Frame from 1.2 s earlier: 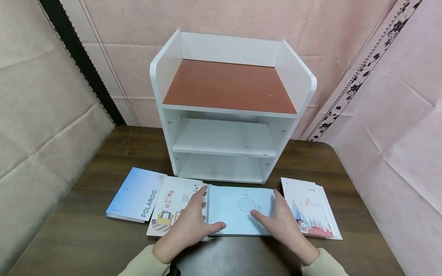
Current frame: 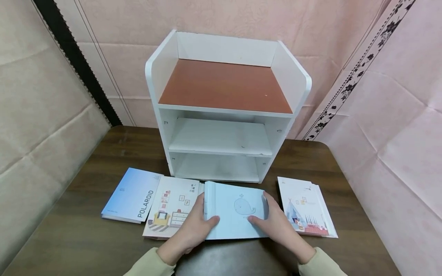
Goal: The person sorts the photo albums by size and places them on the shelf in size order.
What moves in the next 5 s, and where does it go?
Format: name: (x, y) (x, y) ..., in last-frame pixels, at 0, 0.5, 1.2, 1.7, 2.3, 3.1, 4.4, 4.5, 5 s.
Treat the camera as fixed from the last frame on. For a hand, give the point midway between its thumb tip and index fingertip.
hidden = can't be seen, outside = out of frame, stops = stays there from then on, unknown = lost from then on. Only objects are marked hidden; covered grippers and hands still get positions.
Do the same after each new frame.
light blue whale photo albums: (235, 211) (232, 207) (222, 197) (225, 187) (230, 162) (229, 125) (232, 108) (232, 106) (231, 96)
left hand: (212, 203) (207, 197) (189, 189) (186, 185) (185, 171) (180, 132) (181, 117) (182, 115) (190, 105)
right hand: (255, 204) (258, 199) (252, 202) (260, 190) (269, 169) (269, 137) (280, 122) (279, 120) (273, 107)

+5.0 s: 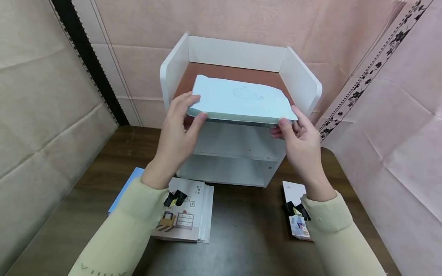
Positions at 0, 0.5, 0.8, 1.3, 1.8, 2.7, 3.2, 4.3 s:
left hand: (203, 107) (203, 99) (203, 99) (196, 122) (193, 169) (173, 194) (172, 197) (178, 203)
right hand: (283, 112) (281, 107) (281, 108) (282, 124) (260, 161) (231, 195) (225, 202) (217, 207)

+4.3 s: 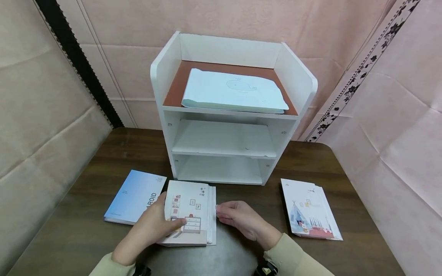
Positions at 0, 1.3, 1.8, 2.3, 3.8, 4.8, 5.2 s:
white photo albums with yellow armchair cover: (189, 212) (216, 202) (221, 185) (218, 182) (212, 157) (206, 151) (203, 145)
left hand: (175, 205) (194, 197) (201, 194) (200, 193) (193, 170) (187, 163) (183, 159)
right hand: (215, 208) (235, 194) (243, 179) (241, 174) (233, 173) (227, 166) (224, 164)

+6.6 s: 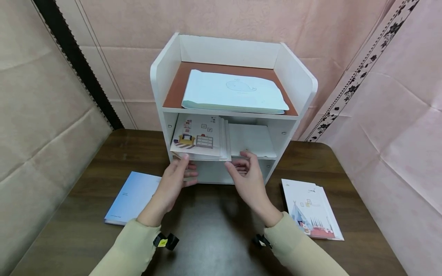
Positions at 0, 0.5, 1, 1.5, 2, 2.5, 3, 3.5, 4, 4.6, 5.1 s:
white photo albums with blue tent cover: (311, 209) (311, 209) (311, 209) (311, 209) (311, 209) (306, 207) (301, 209) (294, 215) (288, 217) (275, 213) (262, 210)
left hand: (188, 159) (206, 176) (233, 193) (261, 210) (280, 217) (282, 217) (283, 221) (282, 227) (272, 230) (258, 231) (247, 223)
right hand: (232, 158) (259, 178) (283, 190) (309, 199) (316, 207) (318, 211) (317, 212) (311, 213) (303, 215) (295, 205) (283, 202)

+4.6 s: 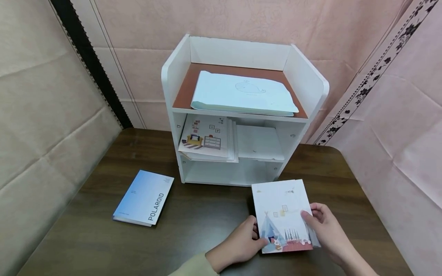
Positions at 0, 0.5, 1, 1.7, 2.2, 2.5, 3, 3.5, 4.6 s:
white photo albums with blue tent cover: (283, 216) (270, 212) (259, 204) (252, 197) (249, 186) (250, 178) (252, 172) (253, 171) (258, 162)
left hand: (264, 234) (253, 225) (241, 209) (236, 203) (231, 197) (230, 189) (231, 180) (234, 182) (243, 180)
right hand: (302, 209) (290, 206) (278, 201) (270, 195) (266, 194) (265, 196) (267, 194) (270, 195) (278, 184)

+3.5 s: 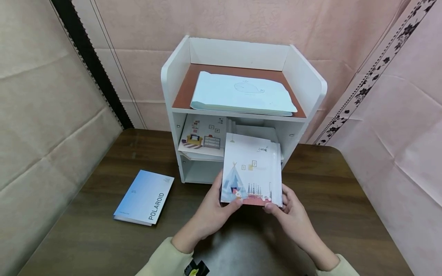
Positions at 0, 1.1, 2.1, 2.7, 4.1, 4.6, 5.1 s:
white photo albums with blue tent cover: (251, 170) (257, 162) (256, 155) (256, 147) (254, 140) stops
left hand: (233, 182) (242, 180) (242, 171) (242, 164) (241, 167) (226, 181) (203, 190)
right hand: (269, 194) (277, 184) (276, 176) (274, 168) (266, 169) (256, 180) (236, 188)

